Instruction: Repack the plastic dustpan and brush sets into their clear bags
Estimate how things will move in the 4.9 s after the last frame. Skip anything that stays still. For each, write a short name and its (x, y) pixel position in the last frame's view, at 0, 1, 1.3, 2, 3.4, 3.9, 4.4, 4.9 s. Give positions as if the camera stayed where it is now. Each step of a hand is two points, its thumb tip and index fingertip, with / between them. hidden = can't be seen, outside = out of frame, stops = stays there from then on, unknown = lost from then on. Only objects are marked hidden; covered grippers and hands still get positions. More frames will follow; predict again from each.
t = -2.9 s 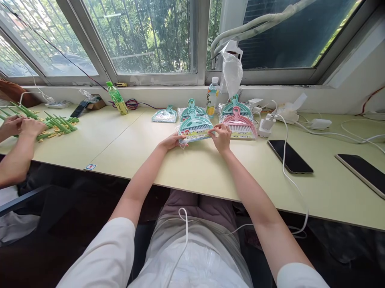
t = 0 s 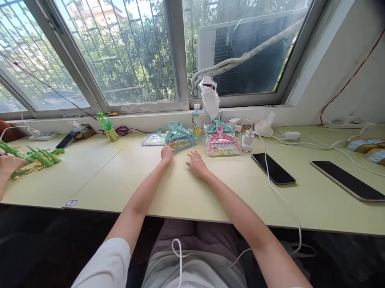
left hand: (169, 145)/(168, 146) (173, 143)/(172, 138) (185, 153)/(191, 153) (188, 146)/(188, 146) (183, 151)/(188, 147) (182, 153)/(185, 148) (182, 149)/(185, 145) (182, 148)/(185, 145)
right hand: (187, 162)/(187, 155) (187, 165)/(185, 161) (187, 165)/(185, 161) (187, 165)/(184, 161) (190, 153)/(187, 148) (193, 148)/(191, 142) (194, 144)/(193, 138) (192, 143)/(190, 138)

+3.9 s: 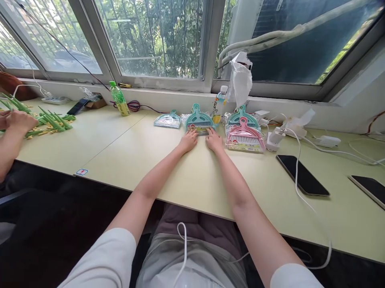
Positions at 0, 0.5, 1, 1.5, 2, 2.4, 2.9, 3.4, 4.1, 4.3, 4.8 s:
teal dustpan: (168, 120) (168, 120) (168, 120) (170, 120) (165, 122) (158, 143) (170, 161) (198, 134) (175, 123) (181, 123) (201, 129)
teal hand brush: (168, 121) (168, 121) (168, 121) (171, 121) (165, 123) (158, 144) (170, 160) (198, 135) (177, 124) (183, 124) (201, 131)
colorful paper label strip: hidden hidden hidden hidden (165, 124) (157, 148) (173, 168) (206, 146) (204, 145) (208, 159) (208, 159)
clear plastic bag: (168, 120) (168, 120) (168, 120) (171, 120) (165, 122) (157, 143) (171, 162) (199, 135) (177, 123) (184, 123) (203, 130)
left hand: (196, 140)/(199, 135) (196, 135)/(199, 131) (196, 135)/(199, 132) (167, 122)/(170, 120) (167, 134)/(166, 133) (150, 152)/(151, 157) (172, 146)/(167, 146) (192, 138)/(191, 133) (172, 126)/(173, 125) (176, 130)/(176, 126) (193, 140)/(192, 131)
right hand: (208, 136)/(207, 129) (209, 132)/(209, 125) (209, 130)/(206, 125) (205, 133)/(204, 127) (208, 130)/(203, 122) (193, 146)/(186, 140) (185, 154)/(183, 146) (208, 144)/(212, 132) (211, 144)/(209, 142) (213, 144)/(211, 135) (215, 142)/(217, 140)

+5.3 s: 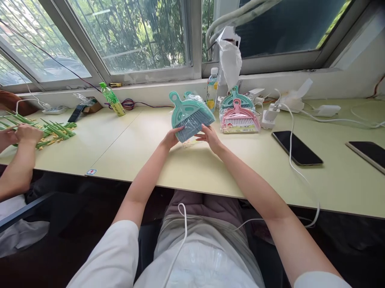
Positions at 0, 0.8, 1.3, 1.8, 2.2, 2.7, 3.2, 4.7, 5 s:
teal dustpan: (191, 117) (191, 127) (195, 125) (192, 119) (201, 124) (203, 125) (177, 136) (208, 144) (208, 144)
teal hand brush: (191, 119) (193, 128) (196, 125) (193, 121) (196, 125) (198, 127) (209, 117) (204, 145) (203, 146)
clear plastic bag: (191, 118) (170, 117) (154, 123) stops
left hand: (184, 126)/(187, 124) (152, 123)/(159, 119) (149, 120)/(148, 119) (177, 120)/(179, 118) (192, 128)/(192, 121) (191, 128)/(194, 121) (170, 122)/(173, 129) (190, 139)/(190, 136) (186, 136)/(190, 132)
right hand: (201, 125)/(200, 124) (198, 129)/(201, 131) (201, 128)/(203, 129) (207, 128)/(211, 116) (197, 125)/(201, 124) (198, 126)/(202, 127) (208, 113)/(212, 115) (199, 139)/(202, 139) (199, 139)/(201, 139)

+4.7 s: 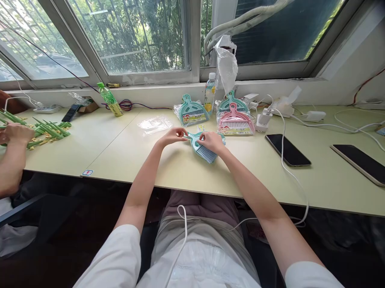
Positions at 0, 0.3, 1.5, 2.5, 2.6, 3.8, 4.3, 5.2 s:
teal dustpan: (206, 146) (206, 146) (208, 146) (175, 121) (178, 121) (193, 124) (191, 121) (194, 123)
teal hand brush: (202, 147) (201, 148) (207, 148) (175, 121) (178, 120) (193, 123) (190, 120) (194, 122)
colorful paper label strip: (208, 134) (208, 134) (208, 134) (199, 134) (201, 134) hidden (201, 124) (204, 129)
left hand: (188, 140)/(188, 138) (185, 138)/(189, 134) (190, 139)/(195, 136) (177, 125)/(173, 124) (178, 126)/(174, 124) (191, 129)/(187, 125) (195, 134)/(189, 124) (195, 136)/(191, 126)
right hand: (198, 141)/(200, 141) (197, 141)/(199, 141) (199, 142)/(202, 141) (200, 140)/(199, 133) (198, 142)/(195, 138) unknown

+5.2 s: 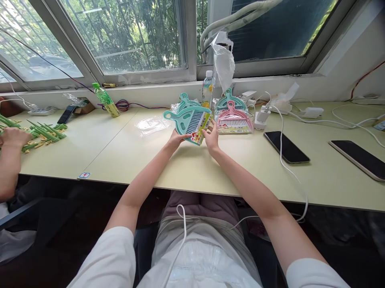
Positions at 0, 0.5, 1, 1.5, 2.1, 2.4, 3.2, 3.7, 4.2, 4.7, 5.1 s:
clear plastic bag: (153, 125) (153, 125) (153, 125) (153, 125) (153, 125) (153, 125) (150, 127) (149, 131) (161, 107) (167, 104) (175, 113)
left hand: (193, 136)/(188, 125) (194, 138)/(189, 122) (192, 136)/(188, 121) (191, 135)/(187, 120) (192, 136)/(188, 120) (182, 125)/(185, 123) (168, 130)/(168, 129) (160, 134)/(156, 126) (169, 125)/(173, 120) (155, 117)/(151, 117) (182, 122)/(186, 125)
right hand: (201, 129)/(211, 118) (202, 129)/(214, 120) (199, 131)/(203, 125) (200, 128)/(201, 126) (197, 131)/(201, 129) (200, 132)/(201, 128) (197, 133)/(199, 129) (198, 134)/(200, 129) (199, 133)/(201, 129) stops

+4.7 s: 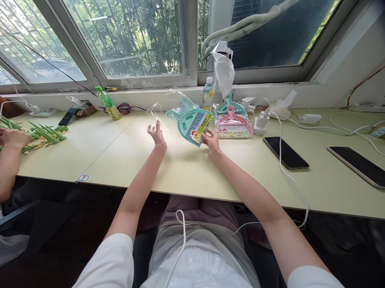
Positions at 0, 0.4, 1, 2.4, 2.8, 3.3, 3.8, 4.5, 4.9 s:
colorful paper label strip: (202, 127) (202, 129) (202, 128) (203, 132) (203, 135) (203, 133) (202, 130) (203, 131) (203, 133)
clear plastic bag: (168, 108) (178, 117) (186, 119) (192, 122) (194, 124) (194, 123) (194, 123) (196, 125) (196, 128)
left hand: (156, 121)/(152, 120) (183, 126)/(186, 128) (186, 128)/(190, 127) (196, 140)/(194, 134) (195, 141)/(194, 134) (193, 139)/(192, 133) (195, 141)/(200, 139) (197, 140)/(197, 134) (196, 140)/(195, 135)
right hand: (200, 133)/(204, 130) (199, 134)/(204, 132) (201, 133)/(206, 131) (205, 131)/(204, 132) (212, 125)/(210, 130) (208, 125)/(208, 127) (203, 131)/(207, 129) stops

